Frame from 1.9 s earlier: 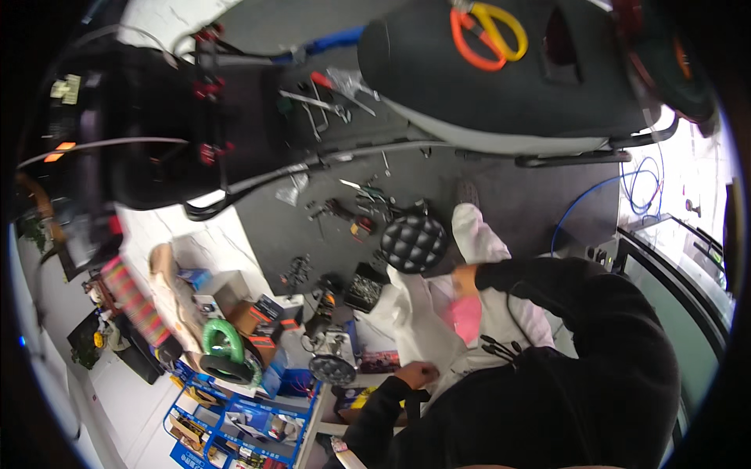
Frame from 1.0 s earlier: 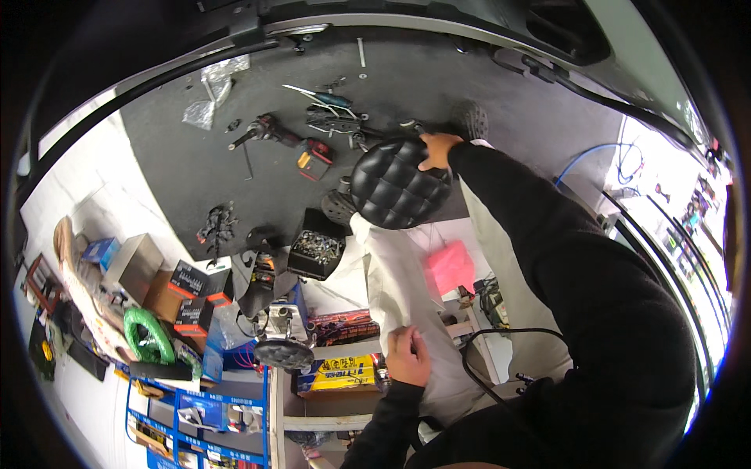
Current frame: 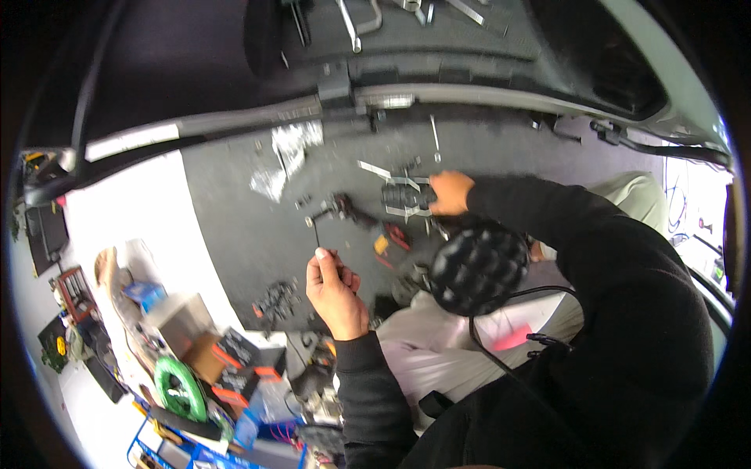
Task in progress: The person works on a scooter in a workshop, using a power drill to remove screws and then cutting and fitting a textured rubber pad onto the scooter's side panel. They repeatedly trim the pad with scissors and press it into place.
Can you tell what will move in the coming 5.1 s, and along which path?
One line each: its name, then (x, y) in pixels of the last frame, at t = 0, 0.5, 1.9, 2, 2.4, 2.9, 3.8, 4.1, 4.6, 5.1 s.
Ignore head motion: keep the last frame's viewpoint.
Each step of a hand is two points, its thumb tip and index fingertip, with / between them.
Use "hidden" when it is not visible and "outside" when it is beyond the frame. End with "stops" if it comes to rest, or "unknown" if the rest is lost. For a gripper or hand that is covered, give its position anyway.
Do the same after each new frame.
black holder with silver wire frame: (407, 196) outside hidden hidden hidden hidden hidden hidden outside outside
black textured rubber pad: hidden hidden (306, 180) (306, 180) (303, 180) (290, 195) (266, 246) (315, 216) (394, 208) (409, 202)
left hand: (318, 252)/(333, 257) (286, 164)/(302, 169) (285, 153)/(298, 152) (286, 153)/(299, 152) (283, 156)/(296, 155) (267, 172)/(281, 170) (231, 225)/(244, 217) (289, 190)/(297, 180) (387, 181)/(392, 175) (400, 167)/(403, 160)
right hand: (434, 209)/(439, 190) outside (405, 213)/(403, 211) (401, 217)/(403, 214) (418, 182)/(415, 174) (454, 198)/(452, 190) (464, 185)/(464, 181) (472, 172)/(471, 166) (482, 14)/outside (494, 38)/(494, 23)

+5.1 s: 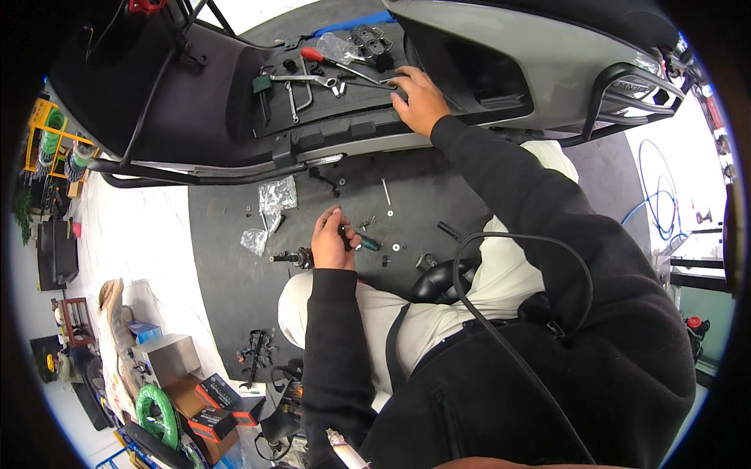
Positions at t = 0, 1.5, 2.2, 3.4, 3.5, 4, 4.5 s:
thin black hex key: hidden (305, 285) (301, 316) (275, 268) (275, 267) (250, 290) (273, 279)
small black oval plastic part: (282, 256) (282, 256) (282, 256) (284, 259) (283, 258) (244, 276) (230, 256)
left hand: (333, 210)/(339, 207) (306, 287)/(300, 286) (305, 307)/(304, 307) (279, 261)/(275, 264) (279, 261)/(275, 263) (242, 278)/(242, 276) (235, 264)/(242, 256)
right hand: (392, 95)/(391, 83) (442, 253)/(438, 247) (445, 248)/(443, 240) (436, 251)/(439, 248) (435, 251)/(439, 248) (433, 241)/(436, 240) (403, 240)/(411, 242)

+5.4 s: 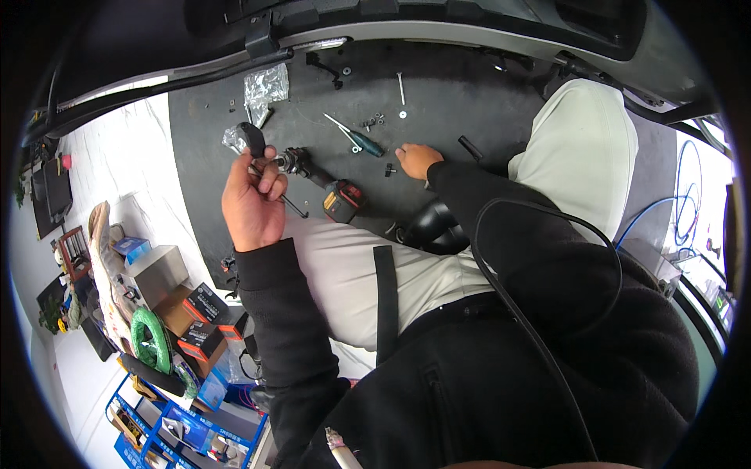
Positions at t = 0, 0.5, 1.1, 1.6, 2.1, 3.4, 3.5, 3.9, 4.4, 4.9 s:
black quilted rolling stool: (437, 227) (437, 227) (437, 227) (437, 227) (437, 227) (437, 227) (484, 205) (481, 209) (518, 264) hidden
thin black hex key: (285, 199) (267, 178) (332, 146) (322, 117) hidden hidden hidden hidden hidden hidden
small black oval plastic part: (251, 138) (252, 130) (306, 75) (295, 47) outside hidden hidden hidden hidden hidden
left hand: (246, 149)/(257, 145) (252, 141)/(261, 139) (287, 93)/(305, 87) (272, 66)/(289, 63) outside (437, 224)/(440, 193) (442, 218)/(447, 180) (453, 236)/(451, 200) (430, 287)/(413, 241) (638, 328)/(642, 210)
right hand: (398, 152)/(404, 155) (323, 117)/(331, 127) (339, 125)/(349, 112) (381, 192)/(386, 172) (372, 178)/(381, 159) (379, 69)/(390, 67) (380, 67)/(391, 63) (367, 65)/(389, 74) (483, 121)/(484, 145) unknown

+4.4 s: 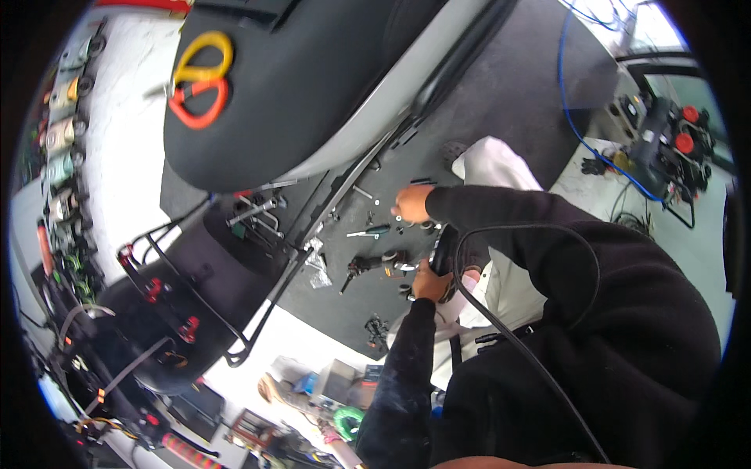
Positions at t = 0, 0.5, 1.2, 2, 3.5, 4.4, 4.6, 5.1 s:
black quilted rolling stool: (444, 256) (480, 242) hidden hidden (90, 80) (163, 112) (188, 104) hidden
lit cigarette: (441, 375) (441, 375) (441, 375) hidden (90, 45) (146, 184) (162, 175) (228, 141)
left hand: (452, 275)/(429, 262) (465, 263)/(440, 219) unknown
right hand: (392, 212)/(406, 211) (645, 184)/(626, 176) unknown

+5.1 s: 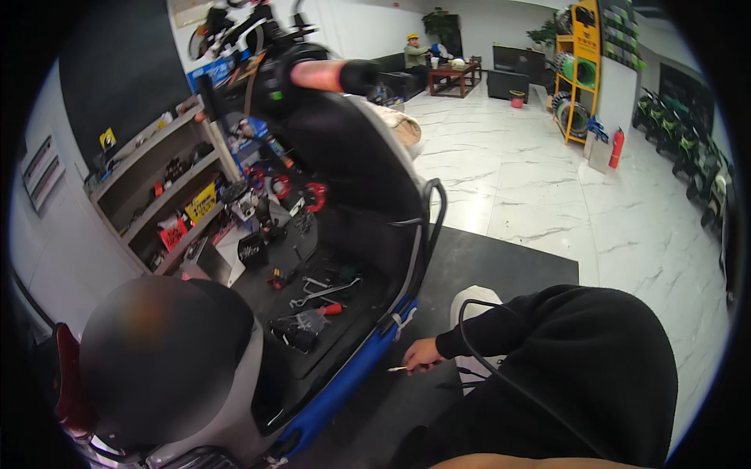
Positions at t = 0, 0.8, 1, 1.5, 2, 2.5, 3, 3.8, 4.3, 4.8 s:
black textured rubber pad: hidden hidden hidden hidden (453, 304) (484, 263) (515, 214) (467, 245) (468, 240) (475, 239)
lit cigarette: (399, 368) (410, 366) (406, 350) (390, 338) (434, 300) (417, 297) (417, 302) (414, 332) stops
left hand: (453, 425)/(444, 421) (425, 408)/(417, 405) (374, 387)/(367, 391) (403, 371)/(390, 347) (452, 334)/(444, 302) (433, 320)/(421, 300) (430, 320)/(419, 305) (423, 351)/(414, 334) stops
right hand: (406, 369)/(407, 375) (412, 373)/(406, 374) (408, 356)/(400, 357) (393, 343)/(384, 335) (444, 310)/(441, 299) (482, 243)/(476, 238) (520, 188)/(501, 204) (472, 219)/(450, 235) (470, 222)/(455, 224) (476, 220)/(463, 223)

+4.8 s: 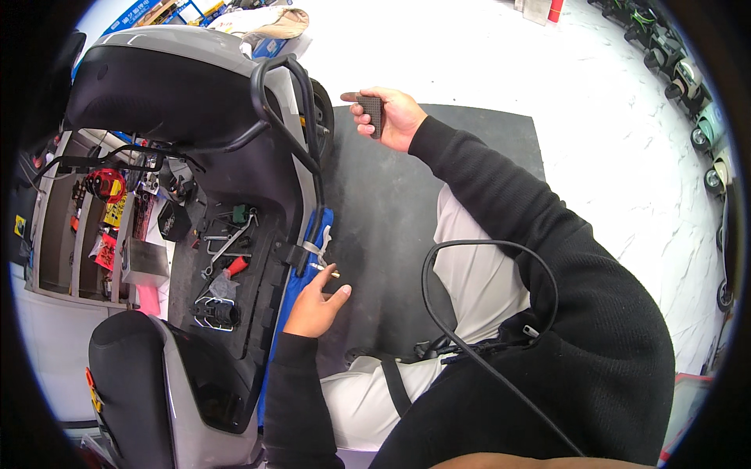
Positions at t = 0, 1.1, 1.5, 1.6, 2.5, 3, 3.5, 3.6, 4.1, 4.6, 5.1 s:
black textured rubber pad: (371, 116) (379, 129) (382, 128) (379, 130) (374, 144) (370, 144) (366, 148) (365, 148) hidden hidden hidden
lit cigarette: (325, 270) (211, 183) (249, 201) (255, 291) outside outside outside outside (112, 420) outside hidden
left hand: (348, 290)/(333, 267) (255, 255)/(232, 182) (295, 311)/(274, 213) (298, 417)/(281, 325) outside outside unknown
right hand: (364, 90)/(346, 100) (365, 104)/(363, 113) (368, 113)/(363, 120) (366, 116)/(360, 123) (354, 129)/(349, 138) (353, 132)/(349, 141) (350, 136)/(346, 146) (349, 137)/(346, 147) (365, 131)/(365, 138) (372, 135)/(376, 140) (350, 162)/(353, 168)

